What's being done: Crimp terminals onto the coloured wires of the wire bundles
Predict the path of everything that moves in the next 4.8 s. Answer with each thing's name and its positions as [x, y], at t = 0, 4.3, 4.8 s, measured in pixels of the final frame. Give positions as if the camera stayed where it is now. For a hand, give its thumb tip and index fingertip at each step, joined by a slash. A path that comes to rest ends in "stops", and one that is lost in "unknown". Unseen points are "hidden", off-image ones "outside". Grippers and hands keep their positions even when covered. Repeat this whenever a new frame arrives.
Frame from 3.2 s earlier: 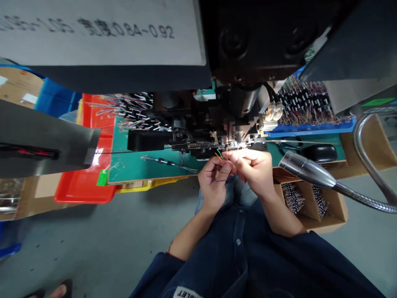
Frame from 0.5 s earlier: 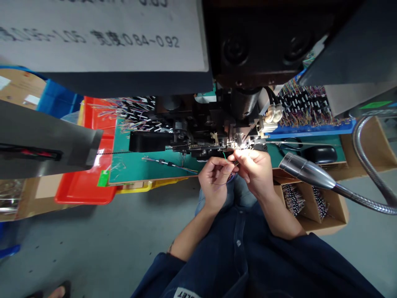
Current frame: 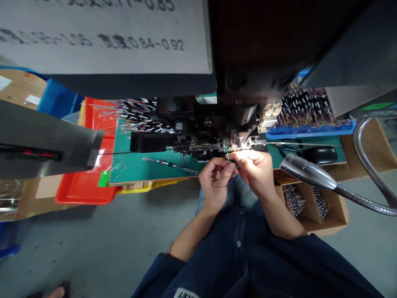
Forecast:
multicoloured wire bundle with black sleeve: [169, 164] [173, 161] [216, 204]
right hand: [232, 152]/[225, 157] [168, 168]/[160, 159] [217, 211]/[206, 208]

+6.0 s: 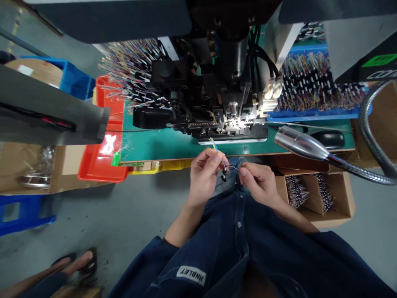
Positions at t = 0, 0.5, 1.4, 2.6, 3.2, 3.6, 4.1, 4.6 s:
multicoloured wire bundle with black sleeve: [223, 166] [230, 168] [241, 169] [233, 170] [231, 155] [229, 153] [228, 151] [227, 150]
left hand: [222, 155]/[220, 163] [233, 159]/[227, 165] [244, 167]/[238, 167] [238, 167]/[232, 170] [233, 152]/[229, 157] [230, 148]/[227, 152] [229, 144]/[225, 148] [228, 143]/[224, 147]
right hand: [239, 171]/[246, 188] [234, 171]/[235, 168] [239, 155]/[240, 160] [230, 149]/[228, 156] [231, 146]/[223, 148] [230, 141]/[222, 143] [231, 131]/[226, 144] [229, 132]/[223, 141]

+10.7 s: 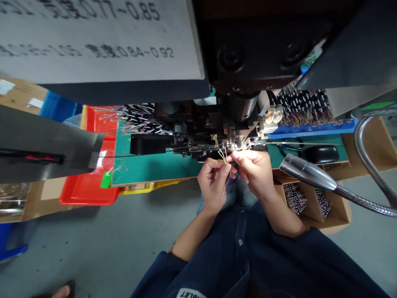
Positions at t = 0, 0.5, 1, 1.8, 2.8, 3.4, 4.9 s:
multicoloured wire bundle with black sleeve: [230, 166] [231, 166] [230, 166] [233, 166] [231, 166] [234, 167] [237, 195]
left hand: [227, 163]/[225, 169] [230, 164]/[226, 171] [228, 163]/[226, 170] [230, 166]/[228, 171] [228, 163]/[225, 168] [231, 165]/[228, 170] [235, 192]/[228, 192]
right hand: [231, 151]/[226, 161] [228, 154]/[225, 162] [232, 150]/[227, 161] [231, 154]/[225, 164] [231, 151]/[227, 161] [231, 153]/[226, 163] [236, 176]/[226, 174]

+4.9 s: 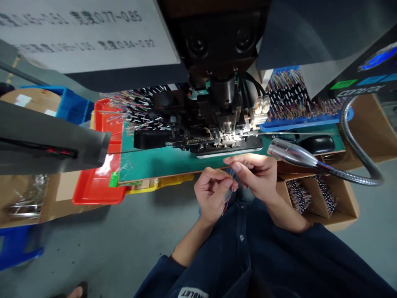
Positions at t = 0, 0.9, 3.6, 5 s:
right hand: [229, 163]/[220, 162] [251, 166]/[243, 177] [263, 185]/[253, 181] [223, 188]/[218, 194]

